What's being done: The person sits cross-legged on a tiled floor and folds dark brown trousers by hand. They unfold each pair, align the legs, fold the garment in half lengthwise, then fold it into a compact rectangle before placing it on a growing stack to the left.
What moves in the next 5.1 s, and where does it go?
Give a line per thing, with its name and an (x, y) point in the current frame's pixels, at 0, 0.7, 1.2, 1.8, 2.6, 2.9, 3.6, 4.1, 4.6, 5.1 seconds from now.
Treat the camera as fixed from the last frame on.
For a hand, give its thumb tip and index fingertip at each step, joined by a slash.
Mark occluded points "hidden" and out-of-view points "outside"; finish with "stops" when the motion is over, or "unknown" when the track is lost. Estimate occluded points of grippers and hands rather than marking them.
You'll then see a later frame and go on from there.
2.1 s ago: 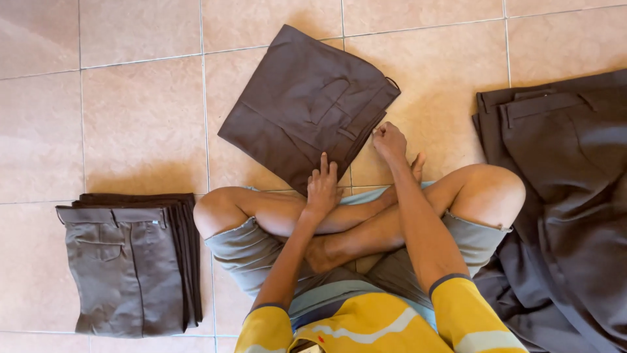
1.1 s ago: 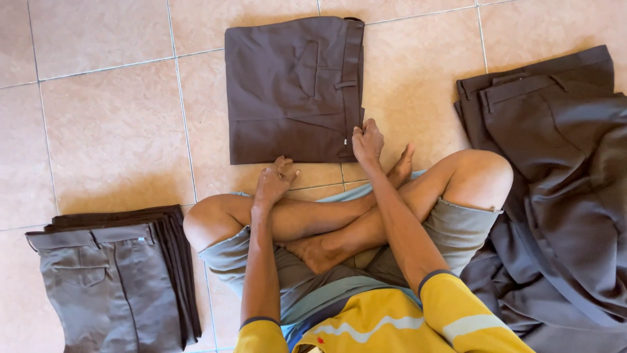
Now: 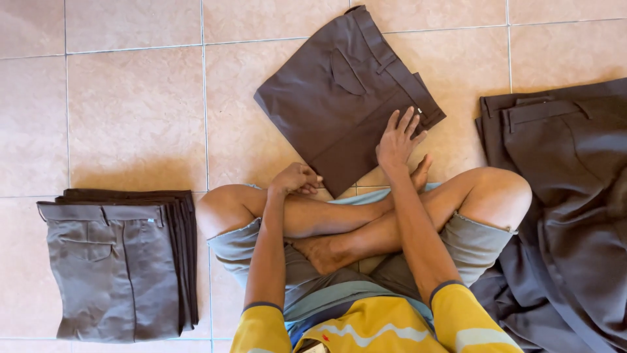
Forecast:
dark brown trousers: (348, 101) (346, 103) (343, 100) (342, 100) (318, 102) (305, 102) (311, 110) (313, 110) (316, 112) (326, 110)
left hand: (320, 177)/(318, 178) (293, 139)/(290, 147) (256, 110)/(256, 107) (254, 112)/(246, 108) (262, 142)/(247, 124) (279, 144)/(259, 128) (302, 135)/(264, 118) (303, 132)/(265, 112) (280, 140)/(249, 130) (303, 148)/(278, 125)
right hand: (384, 134)/(395, 115) (356, 187)/(341, 159) (363, 196)/(340, 175) (361, 196)/(340, 177) (345, 185)/(340, 179) (371, 133)/(387, 131) (324, 142)/(337, 112) (330, 138)/(349, 111) (365, 133)/(382, 126) (353, 134)/(367, 113)

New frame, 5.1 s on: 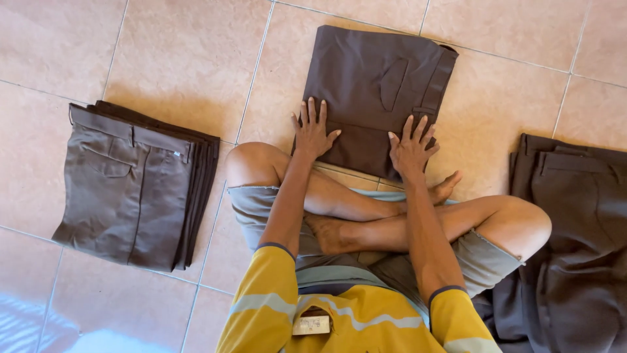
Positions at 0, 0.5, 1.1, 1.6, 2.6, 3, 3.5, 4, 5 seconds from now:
dark brown trousers: (374, 101) (376, 104) (377, 101) (374, 102) (175, 141) outside (68, 221) (76, 204) (216, 174)
left hand: (340, 132)/(323, 103) (327, 123)/(297, 98) (329, 116)/(298, 100) (327, 117)/(303, 108) (178, 141)/(172, 131) outside (123, 254)/(118, 272) (134, 247)/(115, 266) (423, 157)/(415, 113)
right hand: (393, 132)/(413, 116) (406, 135)/(432, 131) (409, 129)/(433, 133) (411, 131)/(434, 131) (290, 83)/(294, 67) (96, 130)/(84, 108) (174, 154)/(173, 136) (182, 143)/(190, 128) (545, 192)/(596, 187)

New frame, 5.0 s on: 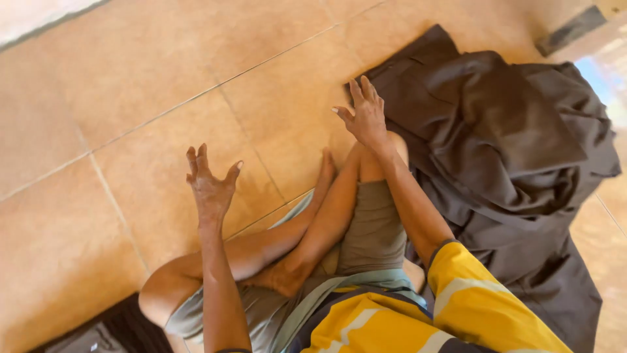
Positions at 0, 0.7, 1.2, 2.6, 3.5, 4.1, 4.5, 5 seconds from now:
dark brown trousers: (490, 127) (490, 127) (450, 98) (296, 62) (186, 174) (150, 185) (158, 187) (171, 196)
left hand: (240, 167)/(203, 148) (436, 127)/(422, 98) (425, 128)/(390, 116) (261, 141)/(254, 124) (207, 197)/(184, 188) (175, 240)/(157, 219) (196, 202)/(177, 196) (179, 210)/(169, 210)
right hand: (332, 110)/(348, 82) (446, 156)/(476, 129) (388, 180)/(411, 181) (306, 121)/(303, 109) (229, 182)/(222, 167) (233, 213)/(232, 211) (238, 197)/(236, 176) (232, 182)/(235, 174)

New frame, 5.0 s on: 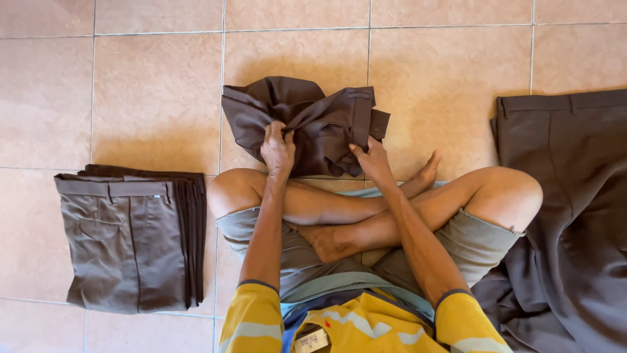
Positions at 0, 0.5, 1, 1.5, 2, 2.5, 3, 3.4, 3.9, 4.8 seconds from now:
dark brown trousers: (304, 127) (312, 132) (309, 133) (319, 134) (322, 128) (330, 128) (329, 137) (327, 134) (327, 130) (356, 144)
left hand: (289, 134)/(283, 129) (298, 196)/(301, 178) (303, 139)/(288, 112) (287, 132)/(282, 126) (286, 114)/(261, 96) (322, 134)/(322, 130) (355, 161)/(348, 132) (294, 99)/(299, 96) (349, 136)/(363, 121) (436, 163)/(445, 148)
right hand: (351, 142)/(356, 136) (368, 172)/(377, 150) (344, 180)/(351, 176) (339, 162)/(360, 154) (358, 170)/(356, 151) (381, 132)/(395, 116) (365, 150)/(368, 139) (364, 176)/(374, 160) (376, 153)/(372, 139) (268, 164)/(272, 125)

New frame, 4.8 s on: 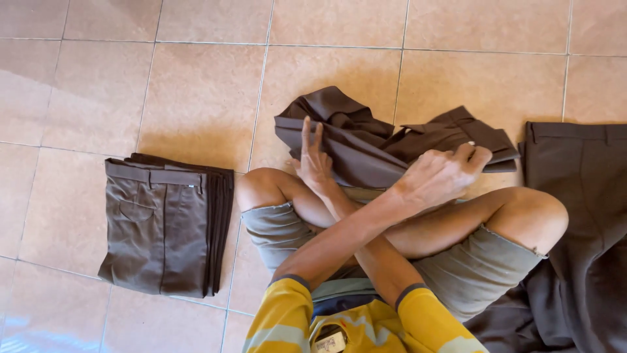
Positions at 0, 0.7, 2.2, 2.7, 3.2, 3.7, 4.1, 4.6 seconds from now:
dark brown trousers: (382, 147) (399, 64) (366, 91) (367, 93) (371, 93) (366, 98) (362, 100) (322, 116)
left hand: (459, 169)/(469, 153) (260, 112)/(244, 107) (238, 119)/(221, 116) (233, 135)/(218, 139) (230, 133)/(219, 141) (226, 135)/(215, 146) (318, 129)/(284, 104) (260, 94)/(272, 87)
right hand: (295, 161)/(303, 124) (508, 146)/(506, 145) (370, 150)/(374, 143) (391, 132)/(387, 126) (391, 135)/(391, 135) (387, 138)/(390, 138) (368, 130)/(370, 131) (359, 133)/(365, 125)

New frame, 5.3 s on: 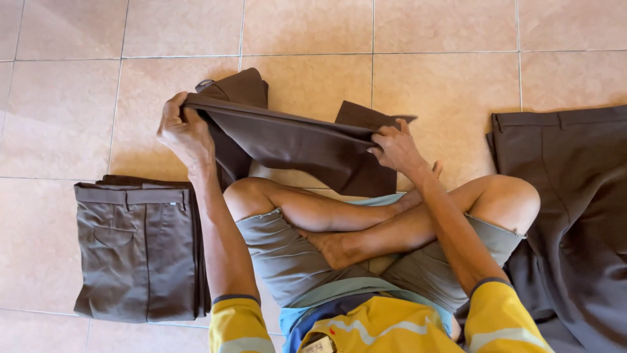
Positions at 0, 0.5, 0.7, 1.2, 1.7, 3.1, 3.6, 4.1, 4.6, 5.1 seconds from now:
dark brown trousers: (284, 137) (295, 79) (323, 101) (319, 120) (314, 115) (306, 120) (286, 117) (315, 119) (315, 119) (292, 120)
left hand: (183, 110)/(186, 95) (195, 100)/(197, 82) (222, 146)/(230, 142) (296, 162)/(295, 140) (297, 151)/(288, 132) (324, 163)/(329, 153) (331, 164)/(330, 158) (388, 177)/(385, 159) (392, 182)/(395, 165) (389, 186)/(394, 174)
right hand: (373, 148)/(376, 142) (498, 77)/(477, 65) (447, 135)/(438, 126) (411, 143)/(411, 142) (437, 130)/(444, 132) (446, 132)/(451, 131) (397, 116)/(409, 121) (453, 131)/(464, 128) (441, 137)/(444, 136) (335, 107)/(336, 102)

